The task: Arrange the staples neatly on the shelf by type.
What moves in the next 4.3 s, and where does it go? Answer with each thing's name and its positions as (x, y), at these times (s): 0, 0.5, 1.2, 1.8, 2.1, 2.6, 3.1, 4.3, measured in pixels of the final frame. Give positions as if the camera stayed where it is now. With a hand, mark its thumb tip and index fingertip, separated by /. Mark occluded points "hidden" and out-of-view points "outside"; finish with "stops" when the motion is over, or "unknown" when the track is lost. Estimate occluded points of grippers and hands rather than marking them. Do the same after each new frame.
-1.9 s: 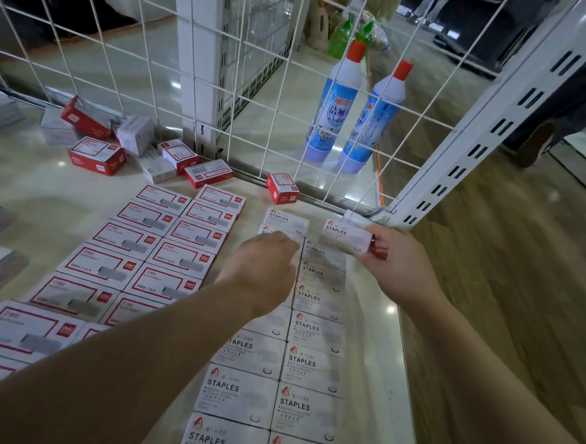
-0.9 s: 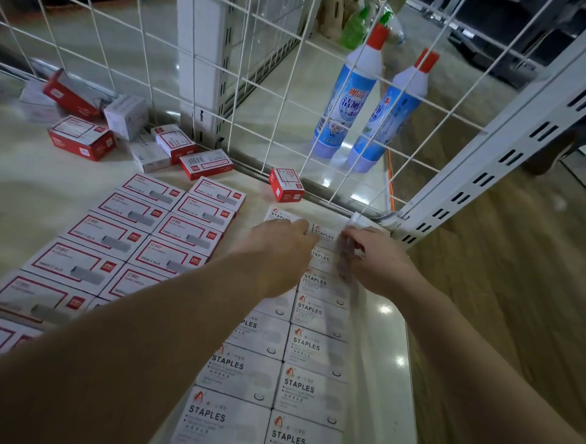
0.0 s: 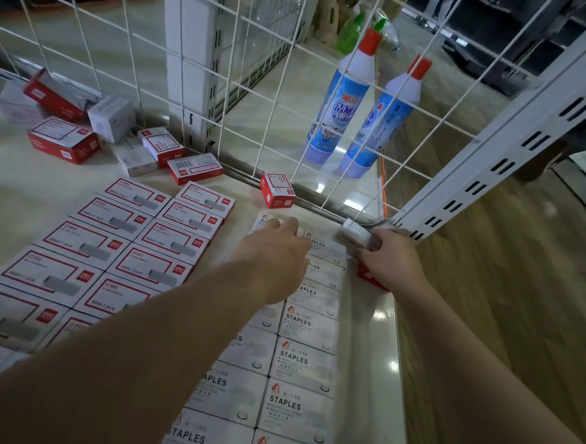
white staples box: (359, 234) (357, 228) (316, 272) (307, 309) (308, 308) (330, 275) (350, 243) (323, 226)
left hand: (314, 245)/(315, 229) (314, 258)/(316, 230) (271, 274)/(272, 246) (276, 305)/(288, 288) (274, 303)/(289, 284) (285, 286)/(290, 256) (314, 269)/(313, 245) (316, 249)/(319, 242)
right hand: (359, 246)/(368, 248) (359, 242)/(369, 222) (325, 287)/(332, 246) (320, 328)/(324, 277) (320, 331)/(326, 281) (342, 296)/(347, 258) (361, 258)/(363, 236) (333, 233)/(329, 223)

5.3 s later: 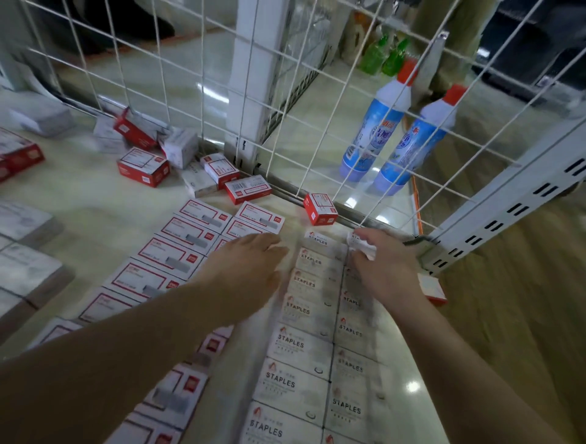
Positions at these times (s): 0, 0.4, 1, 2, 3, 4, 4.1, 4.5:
white paper clips box: (179, 146) (179, 146) (179, 146) (192, 141) (177, 233) (183, 249) (184, 250) (158, 243)
left hand: (290, 259)/(296, 233) (208, 234)/(215, 216) (122, 191)/(129, 178) (122, 184)/(130, 171) (179, 238)/(179, 217) (149, 239)/(168, 229) (149, 236)/(168, 225) (110, 218)/(131, 195)
right hand: (357, 243)/(351, 229) (283, 233)/(279, 218) (206, 168)/(211, 147) (188, 131)/(207, 118) (183, 201)/(200, 231) (176, 281)/(197, 247) (174, 282)/(195, 247) (155, 269)/(174, 242)

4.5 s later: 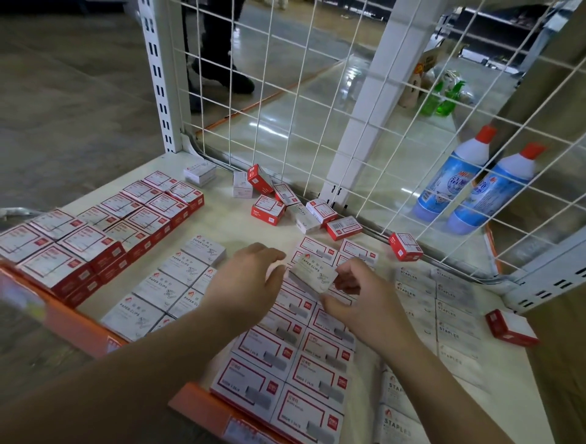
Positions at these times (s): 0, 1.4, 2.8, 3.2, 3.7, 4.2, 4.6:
white paper clips box: (313, 274) (237, 262) hidden hidden hidden (232, 267) (232, 267)
white staples box: (305, 219) (305, 219) (305, 219) (304, 217) (309, 213) (349, 256) (363, 291)
left hand: (284, 255)/(288, 237) (218, 272)/(222, 241) (256, 242)/(252, 247) (253, 243)/(247, 251) (262, 229)/(259, 236) (317, 260)/(314, 249) (337, 281)/(342, 274)
right hand: (312, 293)/(326, 274) (243, 260)/(241, 242) (307, 225)/(315, 216) (300, 225)/(313, 233) (312, 218)/(319, 217) (357, 263)/(357, 243) (372, 307)/(375, 269)

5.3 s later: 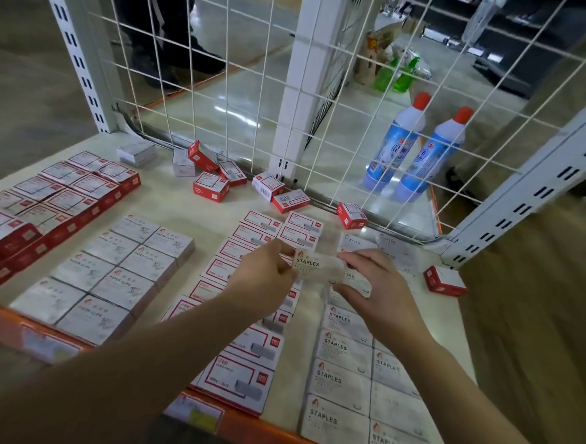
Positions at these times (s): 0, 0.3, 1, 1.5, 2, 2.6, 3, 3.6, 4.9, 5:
white staples box: (319, 266) (346, 261) (390, 230) (380, 226) (363, 226) stops
small red and white staples box: (352, 215) (352, 215) (352, 215) (352, 215) (341, 208) stops
left hand: (297, 265)/(300, 250) (321, 258)/(320, 243) (361, 256)/(356, 238) (349, 256)/(348, 249) (353, 258)/(353, 246) (349, 234)/(349, 226) (343, 239)/(343, 236) (353, 244)/(355, 230) (362, 241)/(350, 229) (362, 241)/(350, 229)
right hand: (331, 279)/(330, 246) (354, 278)/(358, 246) (401, 234)/(403, 225) (388, 231)/(389, 223) (371, 233)/(368, 230) (376, 235)/(368, 228) (379, 238)/(369, 222) (396, 241)/(387, 220) (393, 254)/(403, 259) (394, 254)/(405, 259)

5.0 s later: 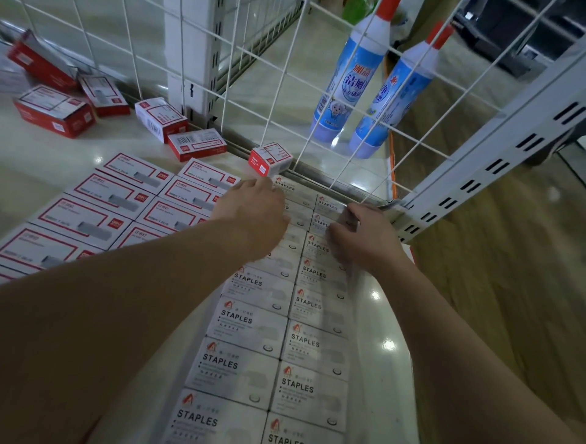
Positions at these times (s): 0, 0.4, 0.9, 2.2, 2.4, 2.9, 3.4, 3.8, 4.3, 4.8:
red and white box: (408, 254) (408, 254) (408, 254) (408, 254) (408, 254) (408, 254) (424, 273) (424, 280) (443, 325) (424, 397)
left hand: (290, 205)/(279, 187) (289, 212)/(279, 190) (281, 214)/(273, 196) (284, 203)/(277, 192) (283, 205)/(276, 192) (312, 240)/(316, 226) (336, 277)/(340, 260) (340, 279)/(346, 256) (362, 280)/(383, 230) (336, 275)/(348, 236)
right hand: (334, 223)/(345, 229) (334, 219)/(341, 209) (324, 226)/(338, 216) (326, 221)/(331, 223) (326, 220)/(330, 222) (366, 240)/(365, 213) (398, 270)/(395, 258) (388, 275)/(393, 269) (391, 279)/(390, 256) (375, 280)/(354, 283)

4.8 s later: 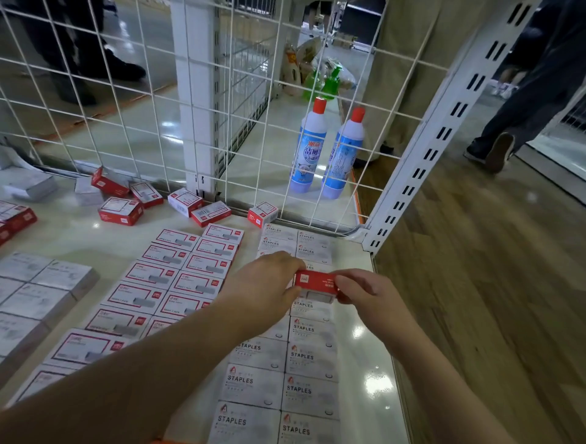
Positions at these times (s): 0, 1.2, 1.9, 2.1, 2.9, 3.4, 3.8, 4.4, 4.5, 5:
red and white box: (316, 285) (247, 302) (240, 278) (241, 278) (249, 278) (158, 248) outside outside outside outside
left hand: (308, 274)/(313, 251) (267, 283)/(269, 270) (253, 261)/(254, 273) (250, 272)/(254, 276) (246, 286)/(248, 270) (79, 254)/(92, 247) outside outside outside outside
right hand: (334, 274)/(320, 277) (285, 289)/(276, 276) (258, 312)/(270, 286) (259, 300)/(268, 281) (274, 296)/(276, 268) (204, 272)/(212, 247) (96, 248)/(115, 226) outside/(13, 197) outside outside

